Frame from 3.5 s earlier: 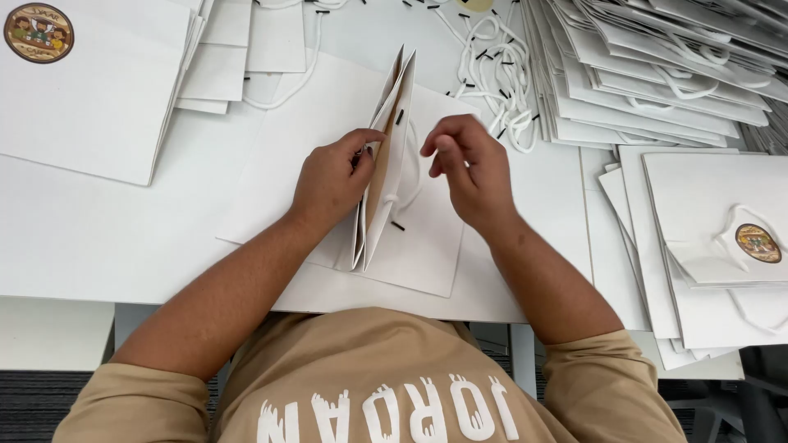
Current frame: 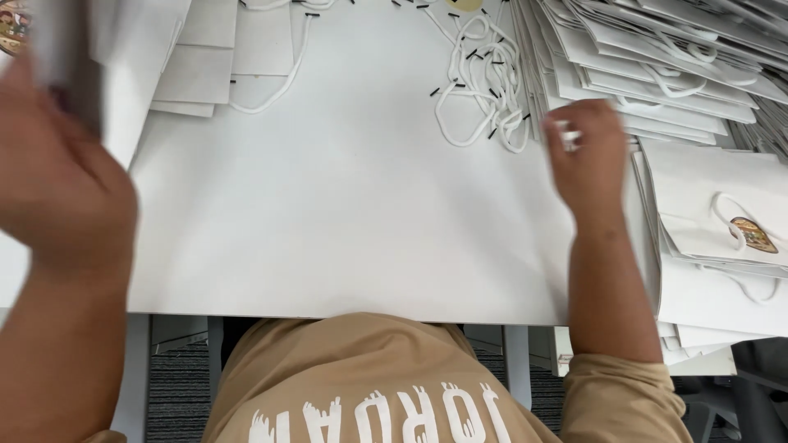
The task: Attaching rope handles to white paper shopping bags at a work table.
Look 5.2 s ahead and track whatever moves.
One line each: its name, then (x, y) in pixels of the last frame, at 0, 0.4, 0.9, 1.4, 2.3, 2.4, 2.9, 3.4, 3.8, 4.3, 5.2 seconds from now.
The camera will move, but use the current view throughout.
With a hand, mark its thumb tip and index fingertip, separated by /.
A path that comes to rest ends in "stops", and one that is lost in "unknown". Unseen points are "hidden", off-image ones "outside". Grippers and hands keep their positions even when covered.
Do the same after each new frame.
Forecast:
white paper bag with round logo: (68, 68) (391, 205) (374, 173) (355, 167) (353, 176) (353, 170) (350, 169) (347, 168) (352, 175) (348, 173) (342, 168)
white rope handle with black tips: hidden hidden (587, 110) (491, 185) (465, 170) (468, 166) (466, 169) (463, 168) (341, 123) (368, 164) (337, 175)
left hand: (35, 122)/(30, 66) (312, 223)/(310, 218) (318, 233)/(338, 207) (412, 206)/(390, 152) (367, 136)/(364, 97) (368, 136)/(366, 97) (382, 132)/(394, 111) (380, 124)/(380, 122) (309, 110)/(316, 113) (379, 196)/(371, 188) (379, 204)/(377, 200)
right hand: (547, 122)/(552, 119) (499, 106)/(497, 102) (615, 76)/(626, 57) (457, 131)/(464, 129) (394, 122)/(394, 116) (396, 124)/(395, 116) (404, 123)/(400, 117) (417, 117)/(417, 90) (422, 110)/(417, 96) (410, 132)/(402, 110) (400, 160)/(400, 110)

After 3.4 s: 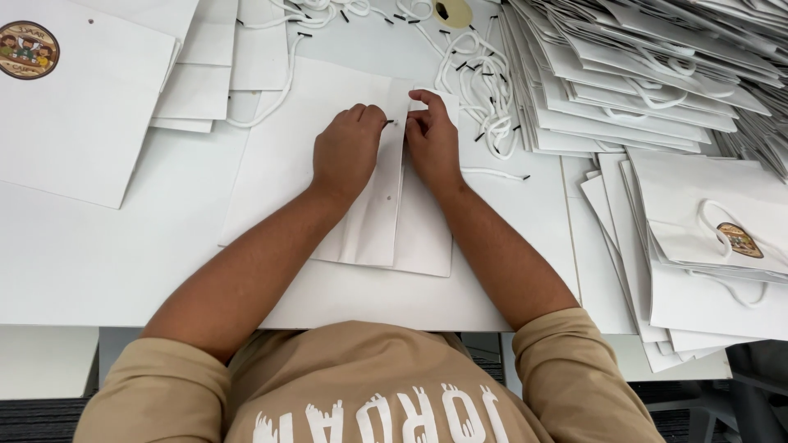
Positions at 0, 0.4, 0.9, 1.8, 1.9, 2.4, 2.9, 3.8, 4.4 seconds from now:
white paper bag with round logo: (345, 172) (350, 179) (345, 178) (339, 172) (341, 175) (341, 173) (352, 165) (351, 162) (372, 168)
white rope handle with black tips: (461, 170) (333, 129) (364, 168) (335, 180) (336, 181) (340, 179) (339, 165) (334, 146) (328, 153)
left hand: (376, 128)/(376, 126) (300, 117)/(308, 120) (375, 200)/(367, 192) (376, 207)/(374, 204) (377, 209)/(375, 205) (374, 210)/(386, 195) (372, 199)/(365, 188) (340, 150)/(334, 135) (386, 155)/(408, 121)
right hand: (413, 121)/(413, 93) (418, 114)/(413, 100) (407, 136)/(398, 114) (397, 164)/(396, 114) (392, 180)/(400, 115) (395, 211)/(398, 200) (420, 166)/(421, 173) (408, 168)/(407, 135) (421, 181)/(396, 143)

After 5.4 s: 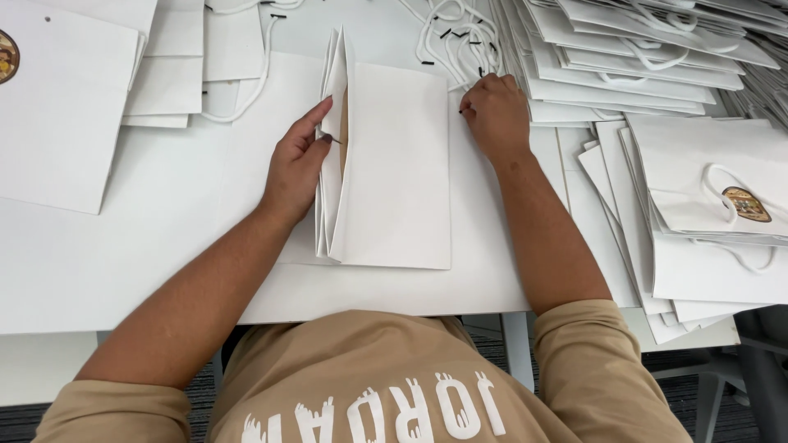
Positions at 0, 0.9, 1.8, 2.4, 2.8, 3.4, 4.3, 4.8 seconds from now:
white paper bag with round logo: (345, 160) (337, 176) stops
white rope handle with black tips: (465, 81) (449, 92) (422, 103) (431, 100) (436, 98) (575, 103) (406, 157) (403, 153)
left hand: (326, 145)/(331, 105) (363, 162)/(366, 121) (357, 160)/(362, 118) (353, 159)/(360, 115) (353, 159)/(358, 117) (352, 161)/(358, 117) (348, 157)/(354, 115) (348, 154)/(355, 115)
right hand: (468, 118)/(465, 114) (389, 102)/(383, 102) (411, 131)/(403, 125) (383, 117)/(381, 113) (444, 109)/(446, 106) (764, 62)/(737, 70) (374, 205)/(377, 207) (371, 203)/(377, 200)

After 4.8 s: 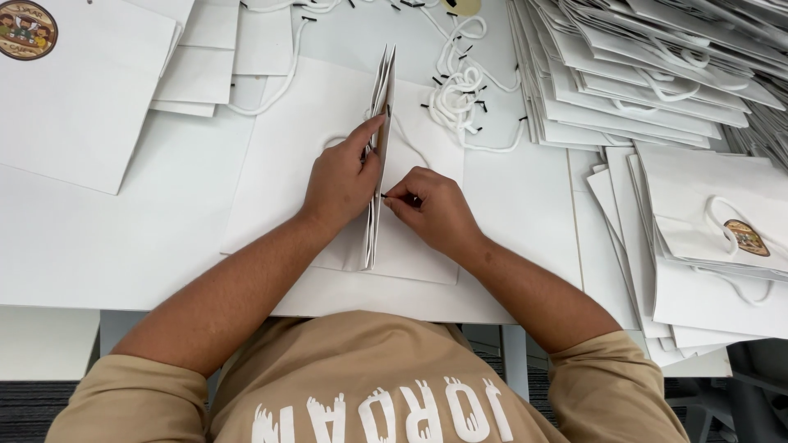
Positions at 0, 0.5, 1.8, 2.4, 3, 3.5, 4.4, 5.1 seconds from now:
white rope handle with black tips: (422, 158) (421, 156) (410, 144) (423, 154) (424, 157) (409, 210) (390, 210) (746, 289)
left hand: (371, 154)/(380, 116) (372, 154)/(381, 117) (366, 155)/(377, 117) (368, 156)/(379, 117) (370, 160)/(387, 123) (368, 159)/(386, 124) (363, 153)/(379, 119) (342, 141)/(358, 94)
right hand: (388, 204)/(393, 201) (384, 201)/(396, 193) (395, 198)/(393, 180) (404, 208)/(384, 203) (389, 201)/(386, 190) (491, 142)/(472, 132) (405, 193)/(419, 194) (456, 157)/(449, 161)

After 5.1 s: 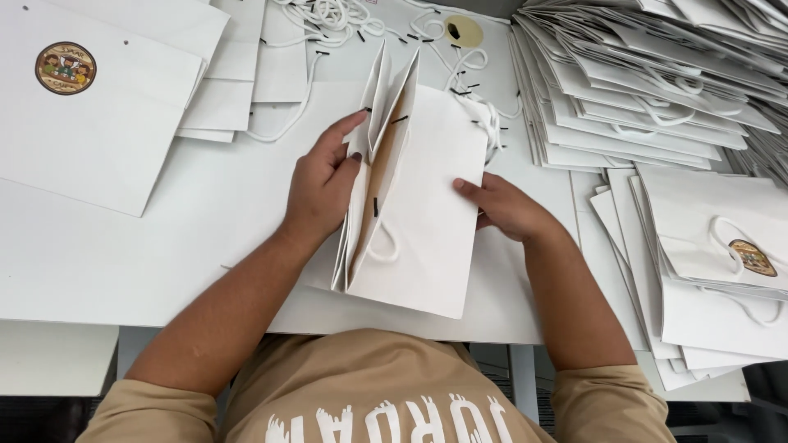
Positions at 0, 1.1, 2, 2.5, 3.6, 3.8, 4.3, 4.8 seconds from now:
white paper bag with round logo: (369, 197) outside (758, 243) (766, 288) (766, 288) hidden hidden hidden
white paper bag with round logo: (84, 108) hidden hidden hidden (364, 188) (359, 189) (362, 183) (365, 183)
white rope handle with black tips: hidden hidden hidden hidden (510, 151) (509, 152) (503, 135) (476, 126)
right hand: (460, 177)/(453, 181) outside outside (439, 216)/(430, 178) (515, 179)/(522, 174) (516, 178)/(522, 167) (511, 163)/(503, 155) (464, 130)/(463, 120)

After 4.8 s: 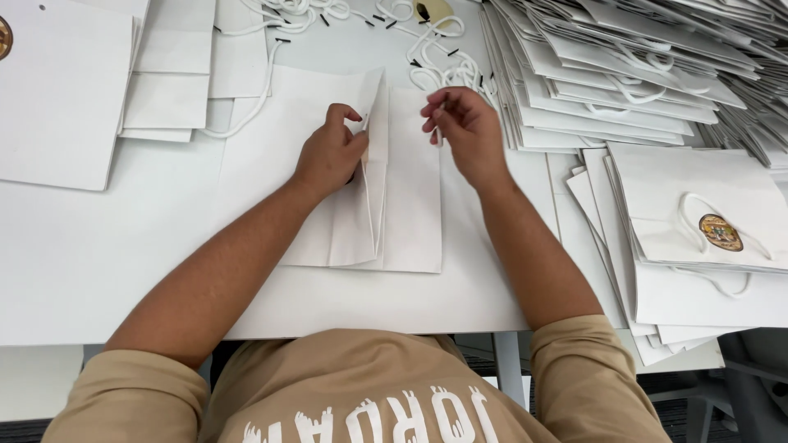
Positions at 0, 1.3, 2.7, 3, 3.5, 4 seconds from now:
white paper bag with round logo: (332, 172) (334, 191) (329, 194) (327, 191) stops
white rope handle with black tips: (443, 108) (438, 132) (343, 167) (305, 182) (317, 178) (316, 179)
left hand: (365, 142)/(352, 124) (353, 150)/(366, 132) (349, 186)/(347, 180) (356, 200)/(359, 192) (354, 217)/(356, 210) (357, 220)/(356, 217)
right hand: (432, 113)/(430, 103) (379, 141)/(376, 142) (374, 188)/(390, 119) (376, 201)/(386, 155) (376, 202)/(379, 169) (378, 215)/(373, 184)

